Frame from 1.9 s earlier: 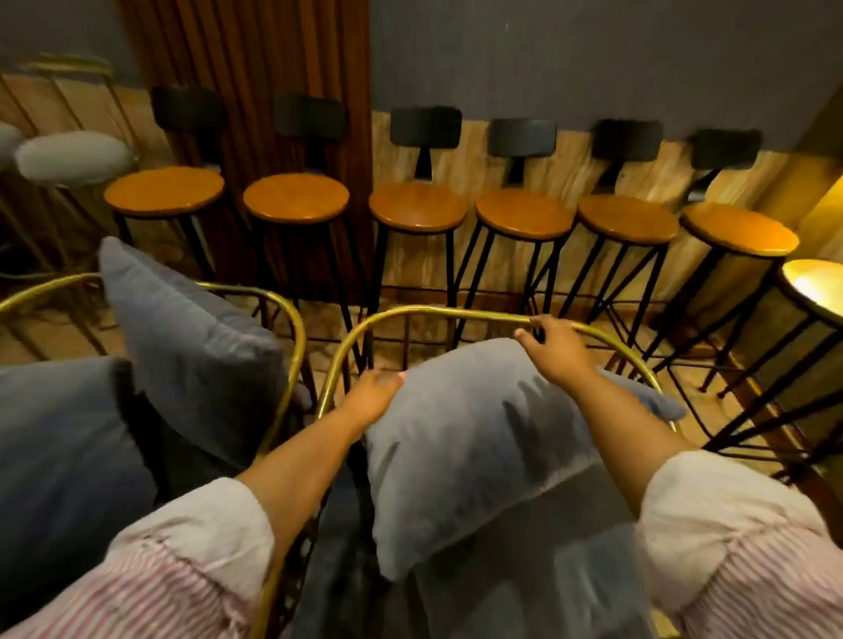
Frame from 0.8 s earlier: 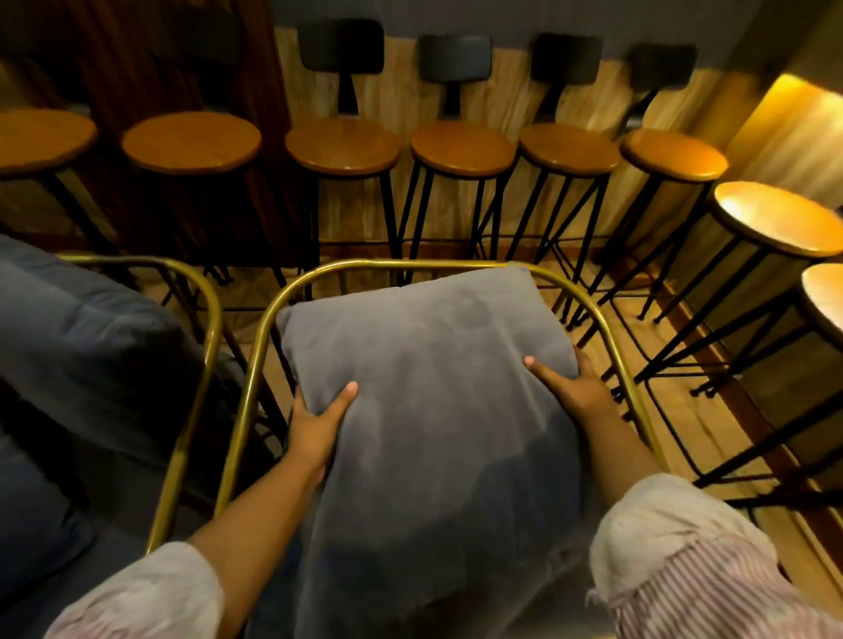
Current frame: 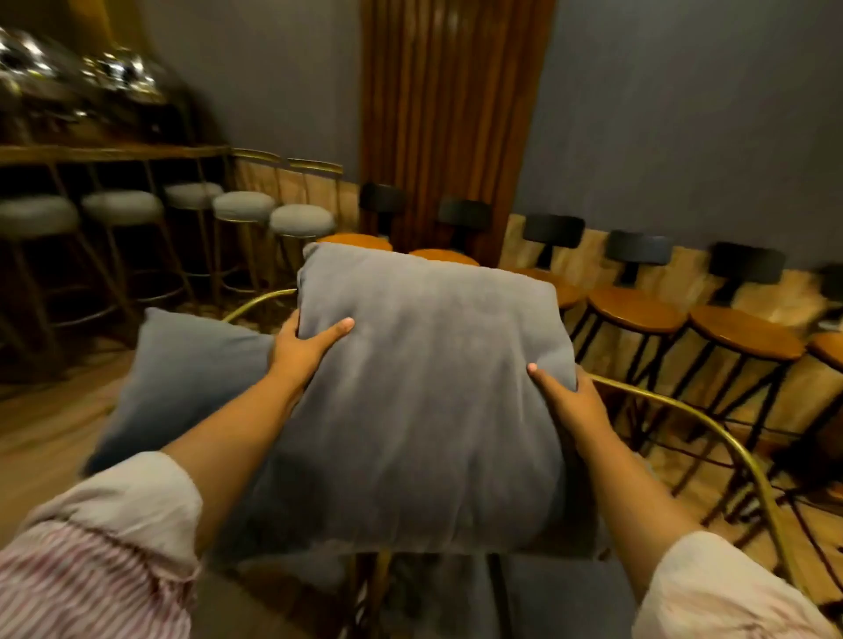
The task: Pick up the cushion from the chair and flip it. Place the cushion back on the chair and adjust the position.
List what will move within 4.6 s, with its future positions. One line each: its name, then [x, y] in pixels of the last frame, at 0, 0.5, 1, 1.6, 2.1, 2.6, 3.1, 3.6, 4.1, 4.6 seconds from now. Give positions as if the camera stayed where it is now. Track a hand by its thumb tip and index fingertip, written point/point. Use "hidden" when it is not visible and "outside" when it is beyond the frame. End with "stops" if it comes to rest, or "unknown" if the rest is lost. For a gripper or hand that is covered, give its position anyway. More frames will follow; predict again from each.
grey square cushion: [428, 402] [235, 372] [234, 399] [235, 391] [302, 436] stops
grey square cushion: [622, 636] [622, 636] [622, 636] [622, 636] [622, 636] [622, 636] [582, 557] [592, 560] [585, 577] [582, 578]
left hand: [351, 312]/[312, 300] [125, 284]/[94, 278] [174, 320]/[133, 302] [185, 332]/[145, 312] [367, 399]/[355, 375] [545, 508]/[526, 486] [552, 520]/[508, 503] [546, 515]/[504, 497] [533, 514]/[502, 485] [533, 538]/[506, 513]
right hand: [528, 359]/[552, 355] [283, 302]/[324, 297] [264, 349]/[302, 346] [273, 349]/[282, 360] [443, 423]/[450, 421] [657, 546]/[663, 551] [663, 518]/[691, 541] [681, 520]/[694, 531] [676, 574]/[694, 592] [662, 594]/[683, 620]

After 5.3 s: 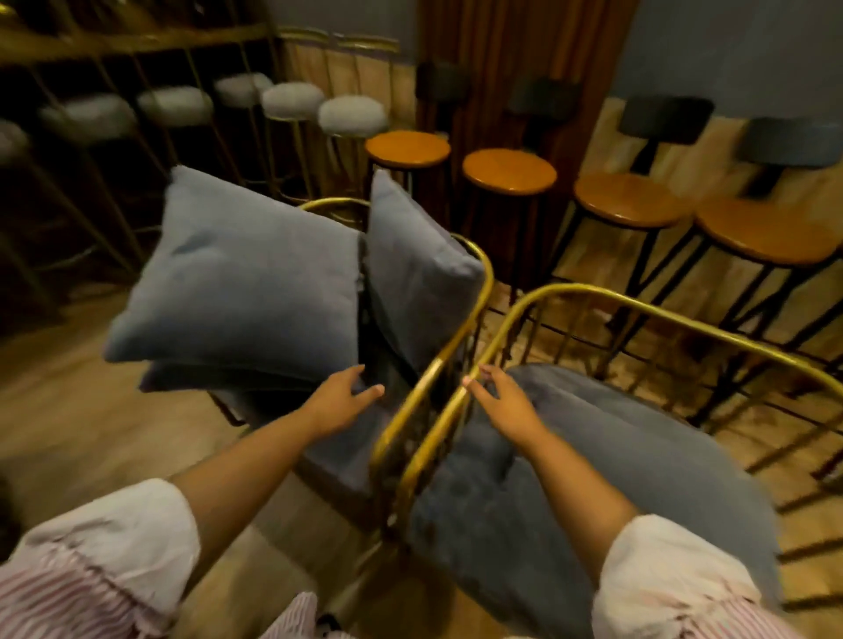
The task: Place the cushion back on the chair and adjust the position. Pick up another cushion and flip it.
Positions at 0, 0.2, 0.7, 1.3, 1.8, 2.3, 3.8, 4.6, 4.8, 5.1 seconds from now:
grey square cushion: [250, 283] [250, 283] [250, 275] [264, 304] [257, 290] [329, 246] [694, 333] [661, 382] [663, 382] [658, 376]
left hand: [381, 389]/[360, 367] [278, 328]/[263, 310] [205, 231]/[179, 225] [194, 251]/[157, 238] [146, 217]/[128, 219] [165, 123]/[173, 124] [677, 279]/[624, 256] [639, 315]/[591, 314] [640, 315]/[596, 309] [655, 333]/[631, 318]
right hand: [465, 385]/[477, 376] [377, 324]/[393, 322] [310, 250]/[333, 262] [311, 263]/[342, 275] [292, 226]/[330, 231] [361, 171]/[414, 185] outside [788, 380]/[820, 402] [785, 388]/[807, 406] [754, 395]/[771, 396]

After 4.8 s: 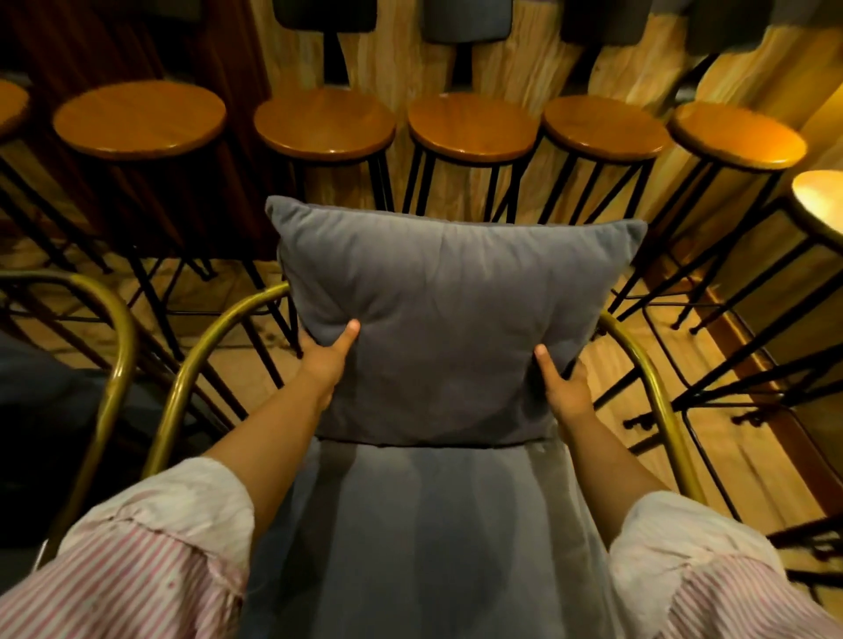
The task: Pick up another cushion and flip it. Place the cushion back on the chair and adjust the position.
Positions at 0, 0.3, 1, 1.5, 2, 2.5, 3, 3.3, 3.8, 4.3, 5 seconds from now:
grey square cushion: [33, 422] [33, 422] [33, 422] [33, 422] [33, 422] outside [39, 387] [88, 382] outside [190, 484] [454, 572]
left hand: [354, 319]/[305, 322] [352, 382]/[324, 352] unknown
right hand: [537, 346]/[561, 346] [506, 403]/[525, 379] outside outside outside outside outside/[55, 405] outside/[80, 420] outside outside outside

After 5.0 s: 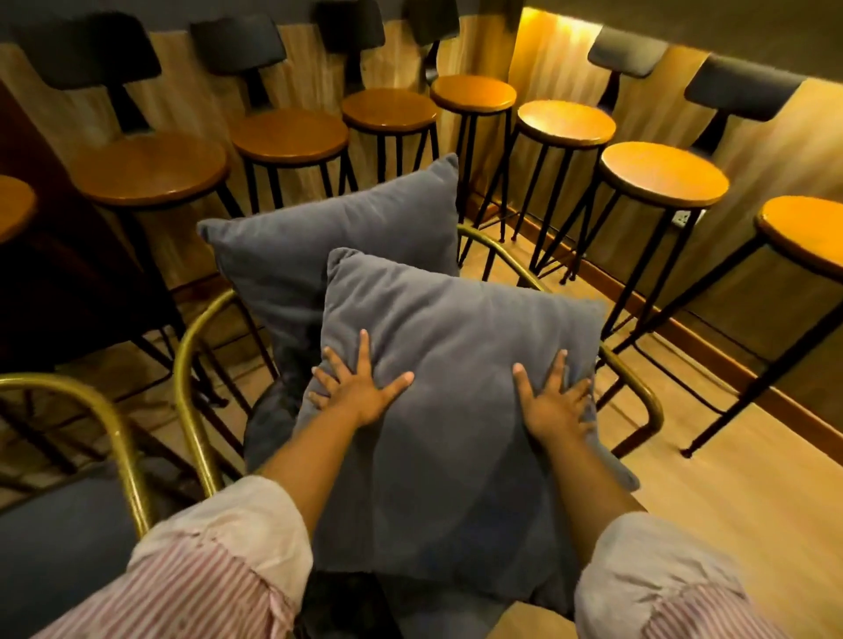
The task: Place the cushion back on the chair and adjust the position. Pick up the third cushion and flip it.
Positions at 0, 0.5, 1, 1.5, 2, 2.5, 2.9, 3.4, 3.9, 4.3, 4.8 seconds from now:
grey square cushion: [454, 422] [465, 400] [398, 428] [398, 428] [398, 428] [398, 428] [398, 428] [398, 428] [398, 428] [398, 428] [454, 413]
grey square cushion: outside outside outside outside outside outside outside outside [2, 625] stops
left hand: [414, 373]/[362, 330] [351, 456]/[335, 404] outside unknown
right hand: [518, 367]/[566, 354] [413, 418]/[454, 381] outside outside outside outside outside outside [135, 622]/[165, 598] [477, 416]/[510, 398] [535, 399]/[588, 383]

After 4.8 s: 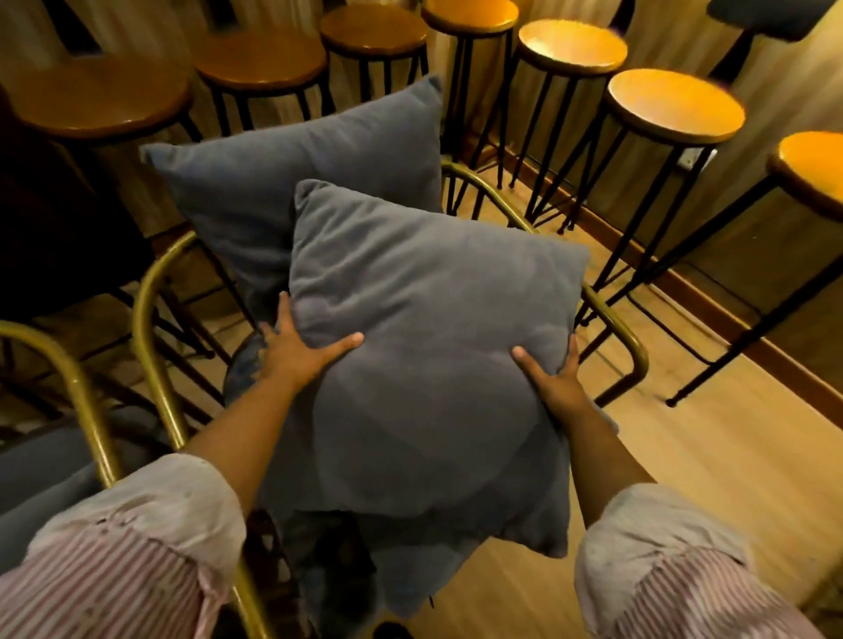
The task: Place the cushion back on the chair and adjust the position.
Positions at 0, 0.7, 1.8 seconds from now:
grey square cushion: [435, 362] [313, 336] outside
left hand: [363, 337]/[278, 292] [101, 306]/[42, 304] outside
right hand: [512, 346]/[572, 330] [403, 276]/[443, 256] outside

